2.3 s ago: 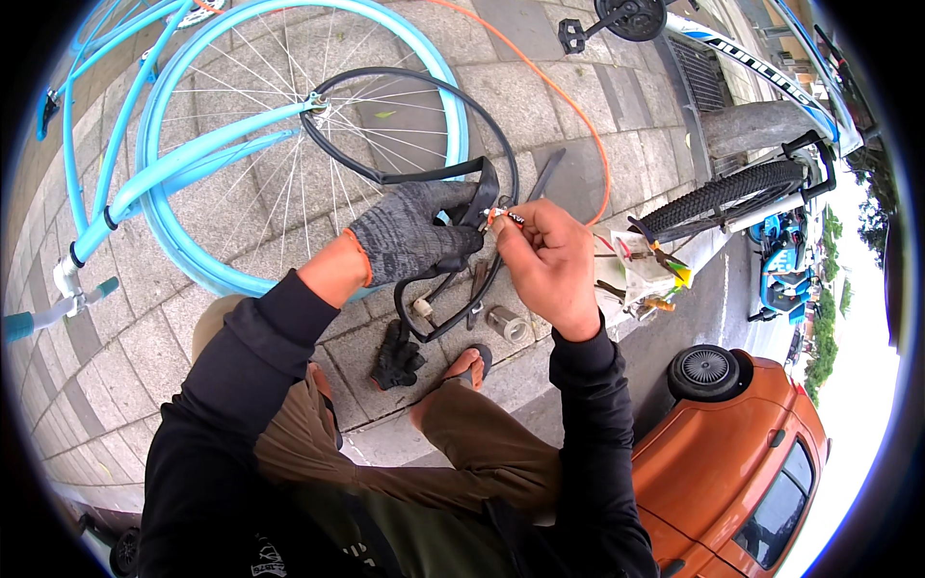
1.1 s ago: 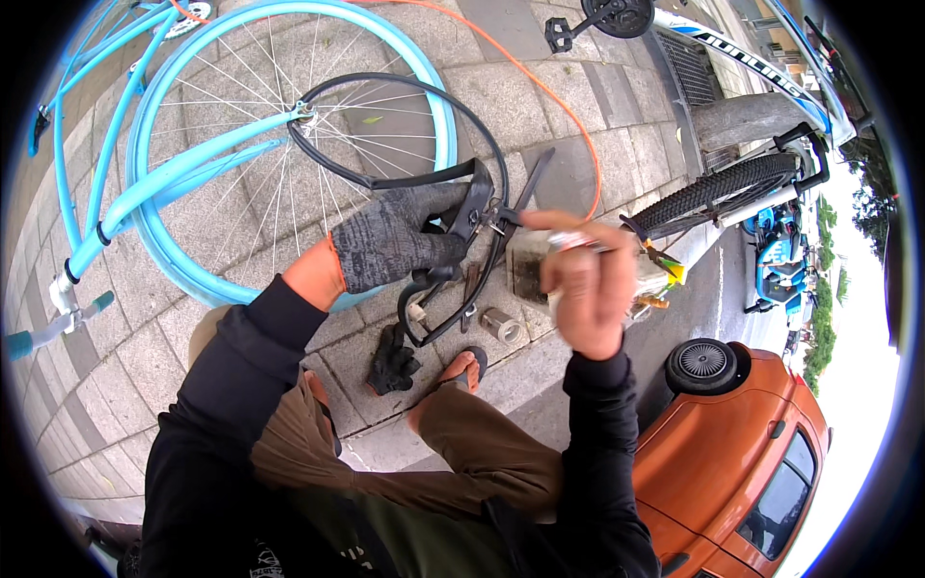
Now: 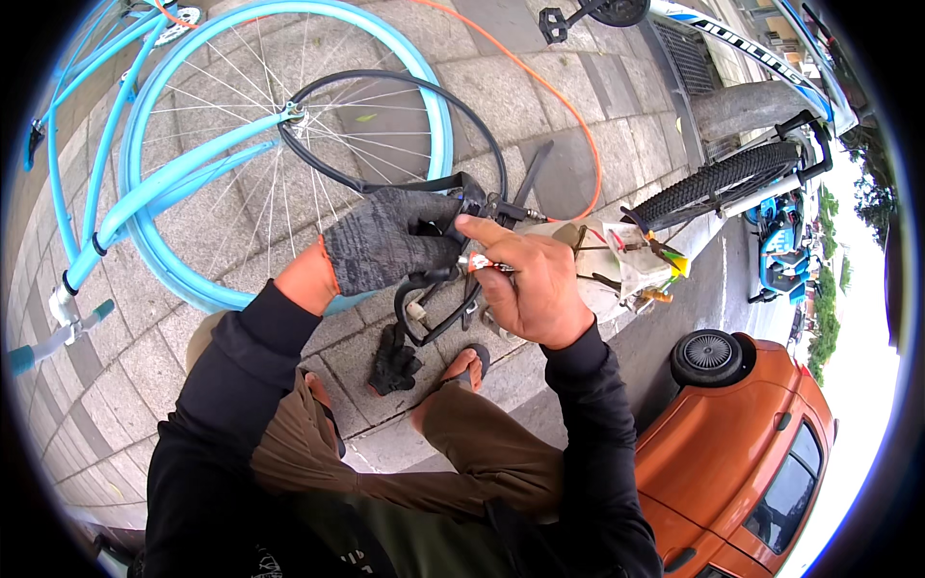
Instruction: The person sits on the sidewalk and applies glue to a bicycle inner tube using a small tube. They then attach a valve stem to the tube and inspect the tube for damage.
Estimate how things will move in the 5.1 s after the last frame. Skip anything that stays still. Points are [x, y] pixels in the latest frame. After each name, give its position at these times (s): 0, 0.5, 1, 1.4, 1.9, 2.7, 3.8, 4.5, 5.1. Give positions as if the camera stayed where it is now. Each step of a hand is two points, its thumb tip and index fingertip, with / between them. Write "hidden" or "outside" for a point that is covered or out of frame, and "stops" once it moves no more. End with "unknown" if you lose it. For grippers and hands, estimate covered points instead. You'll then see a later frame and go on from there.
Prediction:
small glue tube: [486, 264] [495, 247] [487, 248] [497, 257] [495, 252] [465, 256] [495, 239] [479, 240] [517, 236]
left hand: [451, 253]/[473, 217] [451, 257]/[470, 220] [451, 256]/[471, 211] [449, 248]/[474, 201] [445, 248]/[469, 184] [447, 247]/[462, 225] [447, 250]/[457, 228] [449, 248]/[461, 213] [444, 248]/[467, 204]
right hand: [478, 265]/[491, 248] [481, 259]/[492, 237] [477, 258]/[487, 239] [489, 262]/[497, 243] [481, 264]/[494, 245] [468, 262]/[476, 239] [481, 257]/[492, 235] [471, 251]/[479, 229] [497, 249]/[508, 229]

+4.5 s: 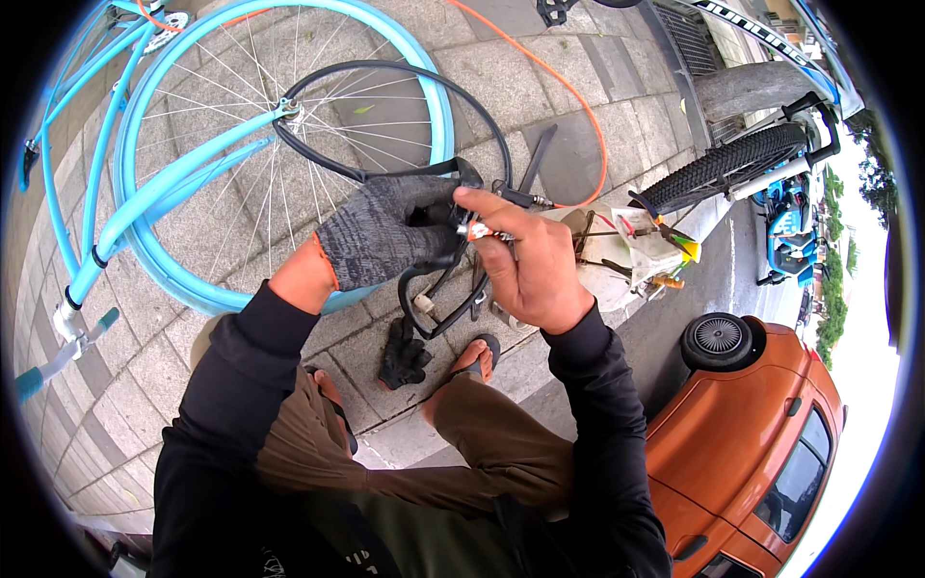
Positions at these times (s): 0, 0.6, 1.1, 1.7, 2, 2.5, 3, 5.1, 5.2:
black bicycle inner tube: [465, 176] [469, 187] [470, 180] [463, 186] [446, 172] [444, 178] [450, 176] [455, 185] [456, 172]
small glue tube: [484, 231] [524, 226] [497, 230] [540, 213] [537, 206] [506, 217] [491, 219] [504, 216] [479, 221]
left hand: [454, 240]/[465, 204] [449, 241]/[471, 194] [451, 240]/[470, 198] [456, 241]/[467, 200] [435, 219]/[433, 207] [443, 218]/[452, 194] [443, 218]/[459, 174] [453, 229]/[466, 195] [453, 229]/[465, 187]
right hand: [477, 243]/[484, 220] [504, 240]/[515, 220] [488, 242]/[491, 218] [530, 230]/[535, 212] [531, 218]/[535, 201] [495, 223]/[506, 197] [490, 229]/[488, 205] [494, 223]/[503, 202] [472, 236]/[480, 213]

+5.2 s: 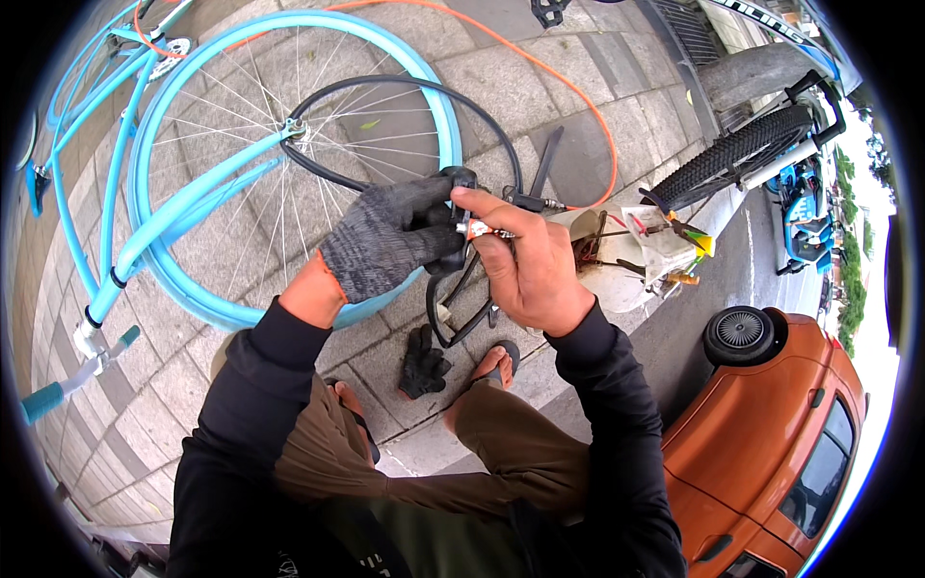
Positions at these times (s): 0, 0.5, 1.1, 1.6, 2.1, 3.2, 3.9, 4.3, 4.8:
black bicycle inner tube: [458, 182] [464, 196] [469, 194] [470, 201] [466, 200] [467, 199] [431, 207] [416, 182] [434, 142]
small glue tube: [483, 230] [512, 218] [489, 235] [510, 235] [486, 257] [500, 236] [529, 225] [539, 195] [569, 177]
left hand: [459, 238]/[469, 196] [460, 242]/[473, 196] [462, 241]/[473, 211] [464, 242]/[475, 212] [461, 246]/[471, 223] [453, 235]/[465, 206] [479, 234]/[478, 213] [477, 209]/[475, 188] [460, 153]/[458, 146]
right hand: [476, 245]/[483, 221] [495, 236]/[503, 211] [482, 247]/[491, 223] [499, 246]/[503, 224] [489, 261]/[497, 241] [496, 247]/[505, 226] [535, 234]/[524, 205] [547, 207]/[541, 191] [569, 188]/[562, 174]

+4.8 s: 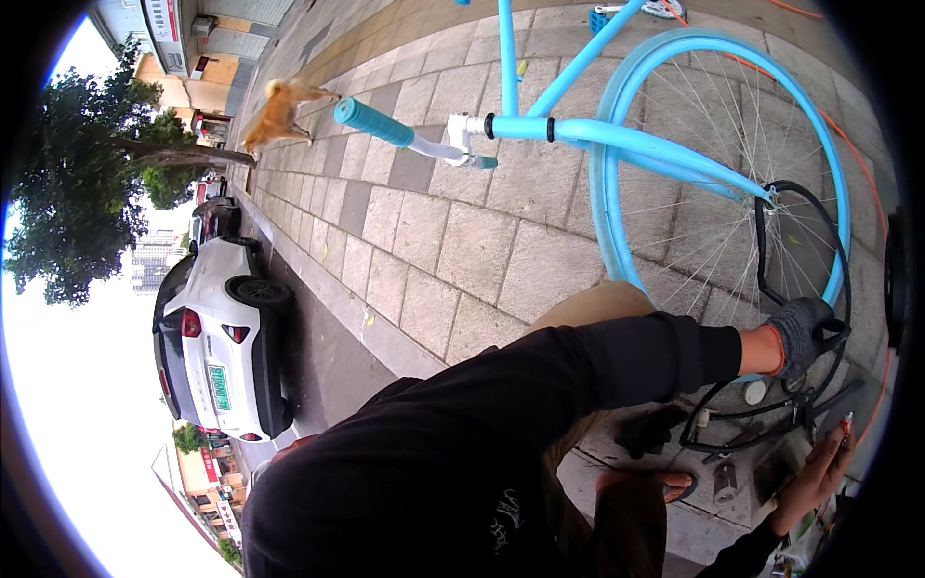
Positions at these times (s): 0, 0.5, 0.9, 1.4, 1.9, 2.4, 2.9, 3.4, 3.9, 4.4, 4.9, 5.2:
black bicycle inner tube: [838, 329] [836, 326] [826, 306] stops
small glue tube: [847, 425] [849, 412] [853, 399] [858, 375] [857, 353] [854, 347] [852, 317] [847, 284] [839, 250] [812, 205] [855, 291] [864, 307]
left hand: [826, 333]/[828, 327] [824, 353]/[830, 327] [832, 410]/[837, 398] [842, 386]/[847, 373] [846, 365]/[845, 358] [843, 364]/[840, 353] [830, 276]/[834, 263] [829, 271]/[836, 264] [830, 257]/[835, 251] [807, 209]/[808, 207] [838, 310]/[840, 297] [852, 326]/[849, 321]
right hand: [841, 433]/[846, 417] [845, 427]/[852, 409] [847, 417]/[854, 396] [845, 412]/[845, 397] [830, 429]/[818, 426] [815, 429]/[818, 415] [772, 444]/[773, 435] [751, 435]/[752, 434] [776, 424]/[778, 424] [730, 432]/[731, 431] [671, 378]/[689, 362] [685, 369]/[693, 354]

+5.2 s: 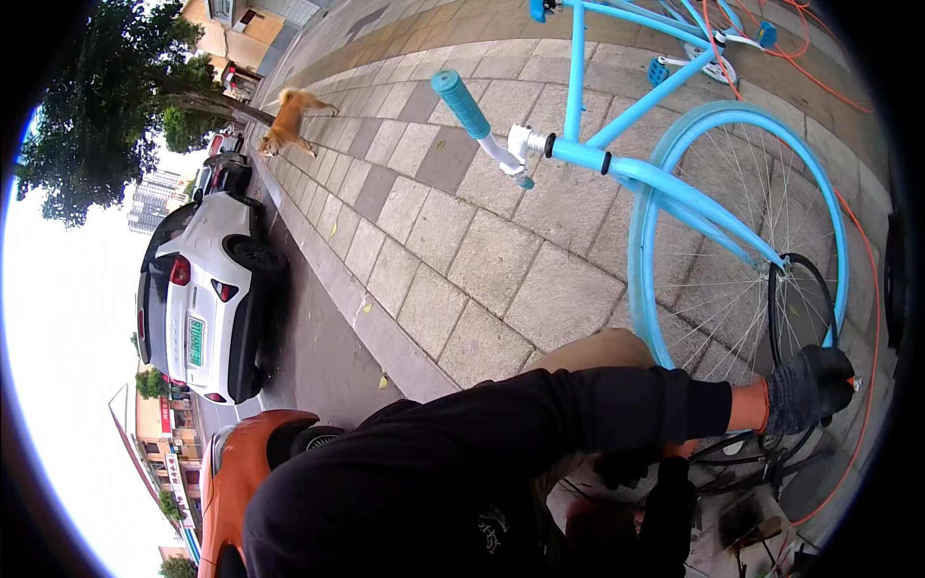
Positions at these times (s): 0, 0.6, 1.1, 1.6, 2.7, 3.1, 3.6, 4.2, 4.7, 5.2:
small glue tube: [853, 381] [816, 327] [789, 351] [799, 355] [784, 372] [785, 376] [770, 361] [693, 552] hidden hidden
left hand: [840, 395]/[837, 391] [806, 348]/[811, 330] [783, 374]/[782, 365] [789, 385]/[792, 361] [772, 394]/[772, 376] [772, 397]/[767, 381] [743, 387]/[761, 372] [763, 425]/[767, 405] [761, 407]/[765, 388] [684, 465]/[693, 432]
right hand: [671, 415]/[682, 403] [729, 425]/[724, 420] [805, 368]/[805, 341] [815, 372]/[818, 343] [810, 364]/[799, 386] [807, 361]/[797, 392] [793, 373]/[782, 373] [691, 549]/[699, 550] [723, 529]/[722, 534] [688, 496]/[706, 488]

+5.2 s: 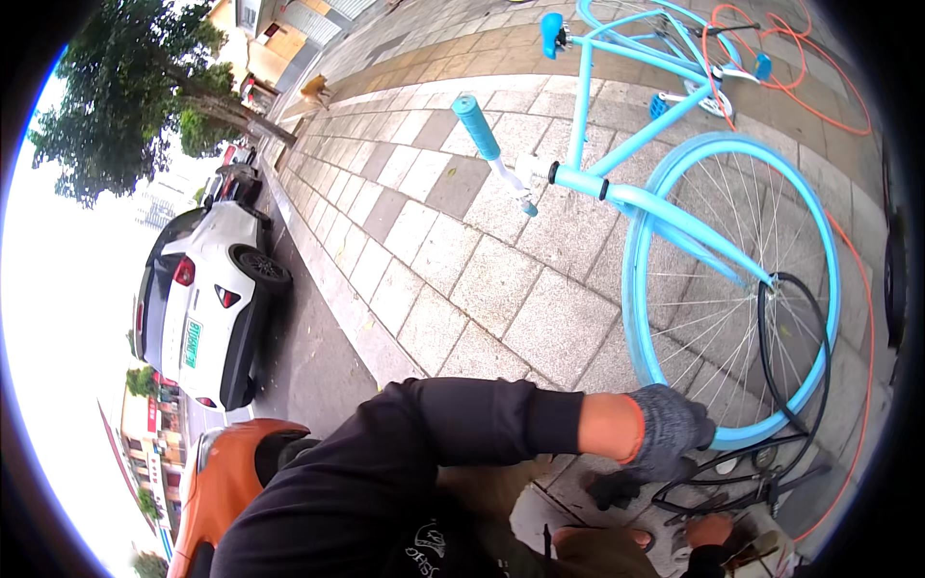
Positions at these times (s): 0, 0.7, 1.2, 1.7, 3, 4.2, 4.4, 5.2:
small glue tube: hidden hidden hidden [814, 328] [835, 393] hidden hidden hidden
left hand: [682, 469]/[690, 438] [708, 470]/[717, 443] [711, 473]/[723, 444] [716, 430]/[713, 413] [374, 241]/[359, 227] [741, 355]/[733, 339] [757, 327]/[744, 338] [650, 428]/[651, 407]
right hand: [687, 519]/[706, 512] [690, 522]/[709, 518] [711, 514]/[713, 519] [819, 331]/[818, 340] [842, 369]/[838, 375] [787, 326]/[777, 313] [759, 348]/[757, 329] [511, 297]/[502, 265]

